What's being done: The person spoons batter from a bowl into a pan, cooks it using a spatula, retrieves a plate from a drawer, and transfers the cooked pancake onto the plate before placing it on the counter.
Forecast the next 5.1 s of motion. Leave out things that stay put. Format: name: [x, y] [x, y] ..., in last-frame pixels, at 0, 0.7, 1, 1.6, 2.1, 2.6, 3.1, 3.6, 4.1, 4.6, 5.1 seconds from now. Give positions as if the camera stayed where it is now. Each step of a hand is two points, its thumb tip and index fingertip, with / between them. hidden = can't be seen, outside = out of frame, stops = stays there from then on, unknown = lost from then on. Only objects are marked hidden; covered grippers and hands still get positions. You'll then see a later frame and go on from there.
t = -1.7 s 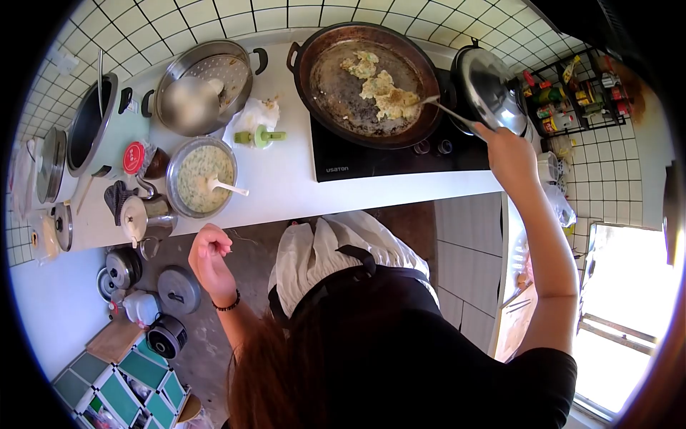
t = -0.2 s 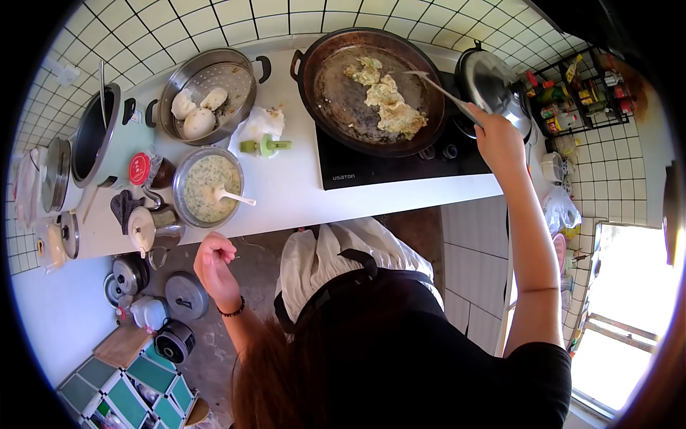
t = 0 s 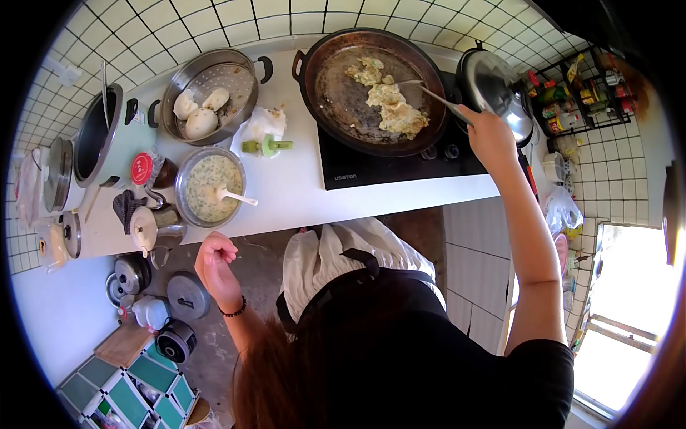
metal spatula: [434, 94] [411, 70] [427, 80] [358, 238] [295, 323] [291, 331] [297, 323] stops
left hand: [205, 254]/[230, 249] [200, 270]/[225, 266] [224, 259]/[246, 263] [395, 296]/[399, 294] [327, 332]/[330, 332] [313, 331]/[315, 330] [314, 327]/[317, 326] [317, 325]/[321, 324] stops
right hand: [473, 127]/[463, 107] [450, 102]/[442, 83] [461, 138]/[457, 137] [391, 315]/[393, 319] [438, 204]/[440, 196] [430, 160]/[443, 150] [424, 158]/[434, 150] stops

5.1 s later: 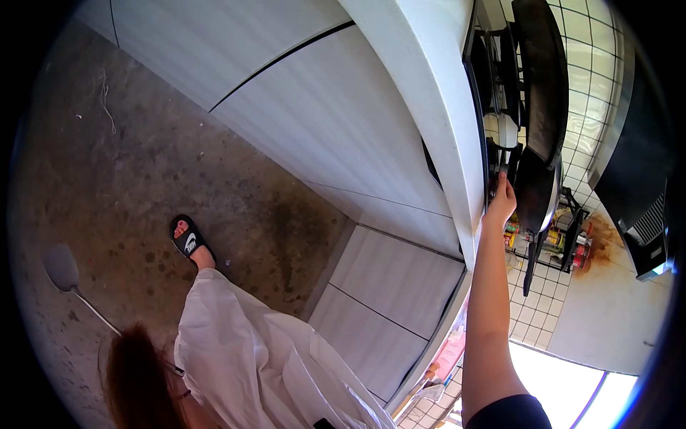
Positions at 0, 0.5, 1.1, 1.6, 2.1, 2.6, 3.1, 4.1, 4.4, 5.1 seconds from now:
metal spatula: [94, 310] [92, 309] outside hidden hidden [650, 211] [605, 189] [634, 184] [613, 171] [598, 145]
pancake with green herbs: [527, 87] [527, 87] [527, 87] [527, 87] [527, 87] [527, 87] [527, 87] [607, 108] [599, 101] [599, 101]
left hand: [130, 334]/[140, 332] [131, 335]/[143, 334] outside/[143, 423] unknown
right hand: [503, 173]/[499, 176] [504, 173]/[499, 176] [504, 320]/[516, 304] unknown

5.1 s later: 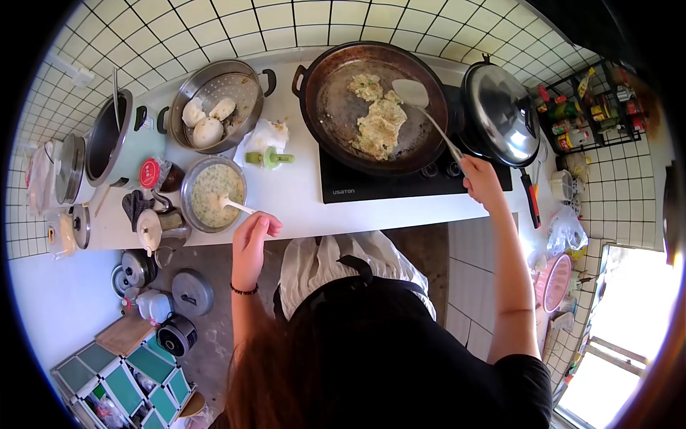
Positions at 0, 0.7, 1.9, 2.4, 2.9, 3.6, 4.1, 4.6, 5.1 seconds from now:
metal spatula: [431, 120] [403, 123] [431, 113] [432, 143] [425, 101] [432, 124] [393, 108] [445, 144] [391, 133]
pancake with green herbs: [379, 118] [377, 124] [375, 120] [375, 117] [359, 86] [361, 93] [333, 75] [339, 88] [334, 90]
left hand: [265, 218]/[277, 228] [258, 233]/[270, 242] [240, 248]/[252, 257] [254, 239]/[266, 248] [239, 245]/[252, 253] [237, 244]/[251, 252] [234, 254]/[248, 261] [241, 241]/[255, 251] [232, 251]/[247, 259]
right hand: [462, 161]/[457, 159] [431, 151]/[433, 158] [477, 146]/[475, 154] [482, 163]/[478, 162] [474, 152]/[471, 141] [469, 149]/[467, 148] [439, 148]/[435, 141] [497, 170]/[494, 155] [442, 167]/[435, 159]

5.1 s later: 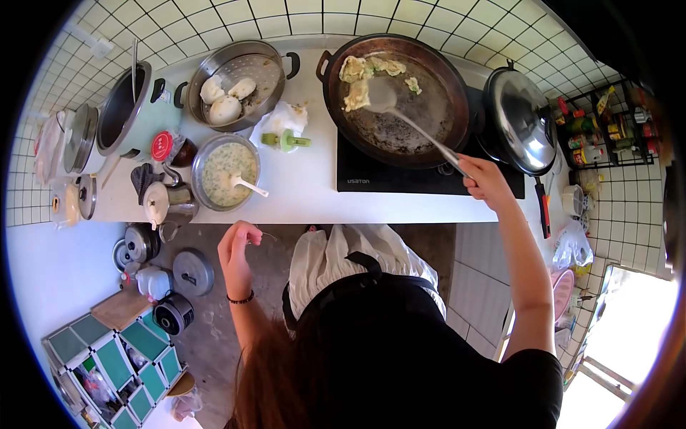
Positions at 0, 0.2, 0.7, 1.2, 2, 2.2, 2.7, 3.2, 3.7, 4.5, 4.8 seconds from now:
metal spatula: [414, 125] [442, 101] [436, 120] [430, 111] [449, 96] [443, 103] [409, 117] [398, 112] [417, 108] [420, 123] [438, 130]
left hand: [241, 228]/[256, 238] [238, 227]/[254, 237] [244, 222]/[258, 232] [236, 229]/[251, 237] [233, 234]/[250, 241] [233, 235]/[251, 241] [227, 242]/[244, 250] [223, 243]/[242, 251] [228, 236]/[247, 244] stops
right hand: [462, 164]/[455, 156] [484, 160]/[485, 142] [478, 169]/[481, 154] [475, 160]/[476, 142] [489, 137]/[490, 124] [486, 135]/[485, 124] [453, 141]/[448, 140] [442, 144]/[436, 139] [460, 159]/[456, 147] [466, 157]/[461, 150] [475, 179]/[471, 173]

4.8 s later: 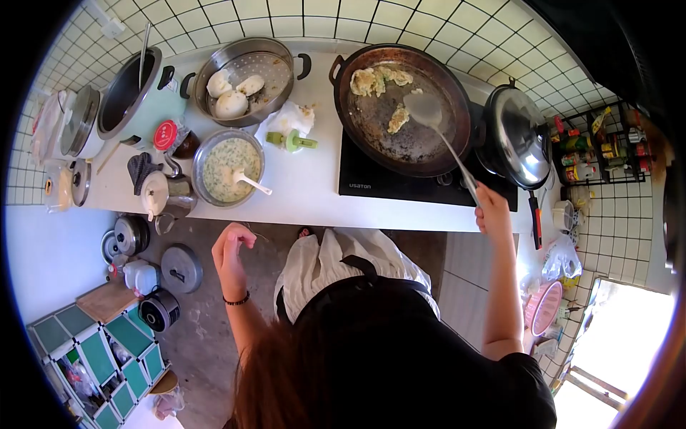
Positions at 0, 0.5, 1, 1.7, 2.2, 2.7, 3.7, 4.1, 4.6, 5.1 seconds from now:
metal spatula: [445, 140] [424, 153] [423, 152] [442, 133] [434, 133] [451, 120] [419, 98] [402, 110] [476, 150] [429, 112]
right hand: [477, 189]/[473, 183] [454, 199]/[453, 195] [451, 200]/[451, 198] [483, 183]/[475, 189] [455, 172]/[456, 175] [475, 156]/[470, 159] [454, 134]/[449, 137] [430, 143]/[435, 148] [510, 185]/[506, 185] [466, 147]/[461, 143]

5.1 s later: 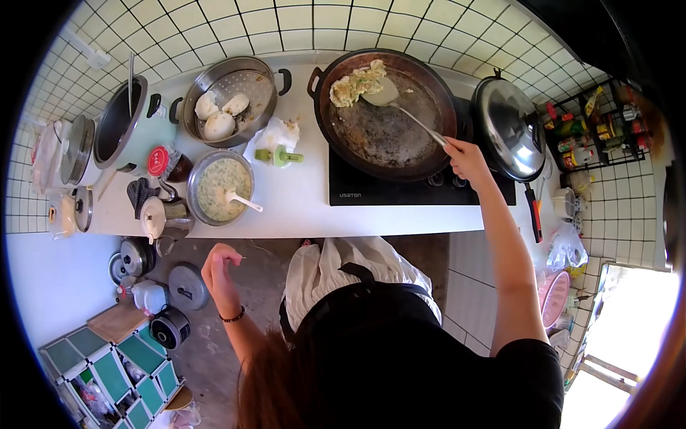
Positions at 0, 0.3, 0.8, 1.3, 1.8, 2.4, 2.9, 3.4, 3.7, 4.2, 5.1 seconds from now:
metal spatula: [408, 115] [430, 107] [457, 125] [516, 285] outside outside outside outside outside outside outside
dish rack drawer: hidden hidden hidden [453, 370] [453, 370] [453, 370] [453, 379] [453, 388] [440, 397] [443, 416] [443, 416]
left hand: [217, 255]/[235, 260] [216, 250]/[234, 257] [223, 236]/[242, 246] [397, 273]/[382, 289] [446, 389]/[437, 390] [475, 395]/[472, 396] [482, 388]/[482, 390] [464, 394]/[464, 396] [447, 404]/[438, 404] [454, 417]/[446, 417] [456, 417]/[451, 418]
right hand: [449, 147]/[445, 143] [479, 167]/[477, 147] [488, 191]/[483, 185] [477, 356]/[465, 357] outside outside outside outside outside outside outside

